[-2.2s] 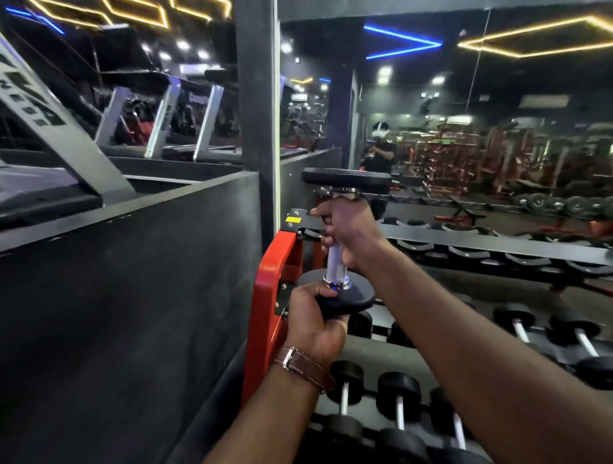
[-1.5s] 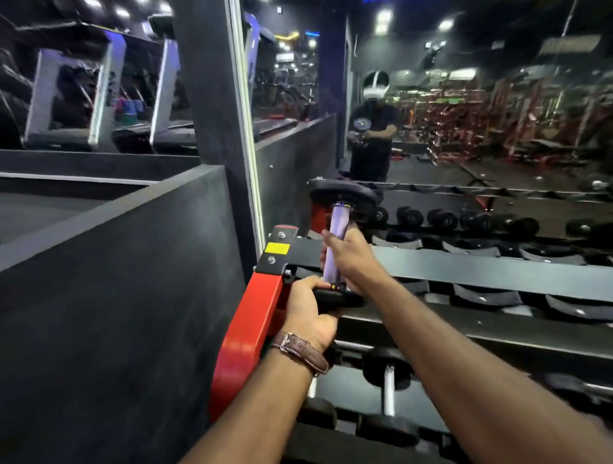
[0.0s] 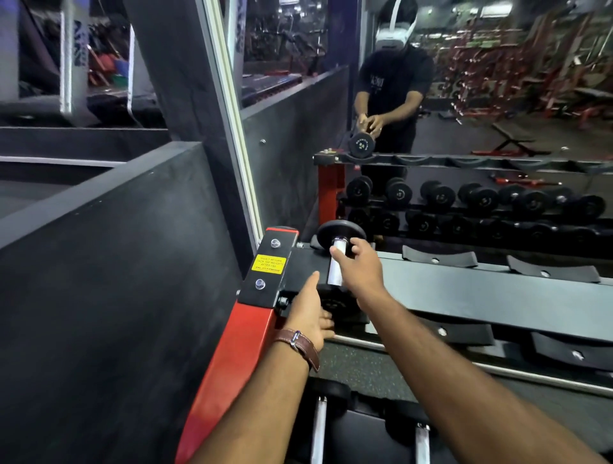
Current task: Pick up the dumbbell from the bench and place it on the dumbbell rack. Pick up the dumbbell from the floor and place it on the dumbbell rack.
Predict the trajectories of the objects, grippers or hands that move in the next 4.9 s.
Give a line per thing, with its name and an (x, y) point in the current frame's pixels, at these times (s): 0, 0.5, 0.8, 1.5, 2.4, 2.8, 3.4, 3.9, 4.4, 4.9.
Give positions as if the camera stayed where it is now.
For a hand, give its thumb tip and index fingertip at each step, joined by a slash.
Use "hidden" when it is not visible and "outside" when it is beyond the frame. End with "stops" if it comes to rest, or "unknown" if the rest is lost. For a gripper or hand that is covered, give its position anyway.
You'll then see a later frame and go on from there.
left hand: (319, 268)/(330, 292) outside/(194, 406) unknown
right hand: (332, 247)/(344, 243) outside/(415, 409) unknown

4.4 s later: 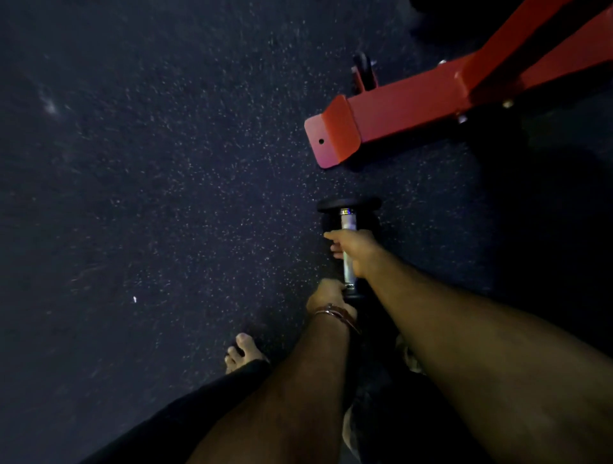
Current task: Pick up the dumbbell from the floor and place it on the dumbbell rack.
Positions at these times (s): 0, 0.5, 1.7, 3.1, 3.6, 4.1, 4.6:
small black 2.5 kg dumbbell: (349, 249) (491, 112) hidden hidden hidden hidden hidden

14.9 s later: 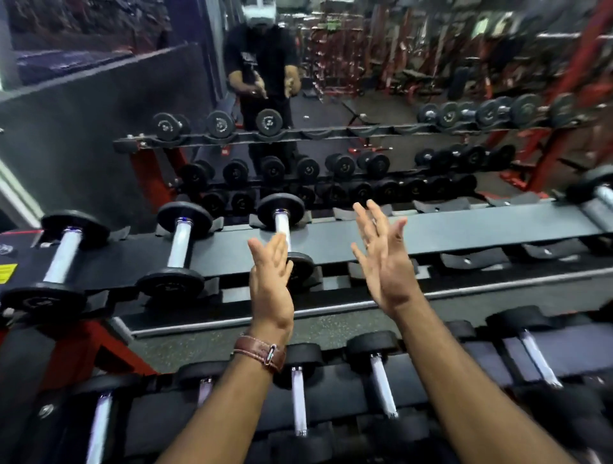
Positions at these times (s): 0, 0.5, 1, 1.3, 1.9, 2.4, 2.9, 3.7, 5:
left hand: (248, 236)/(281, 235) outside unknown

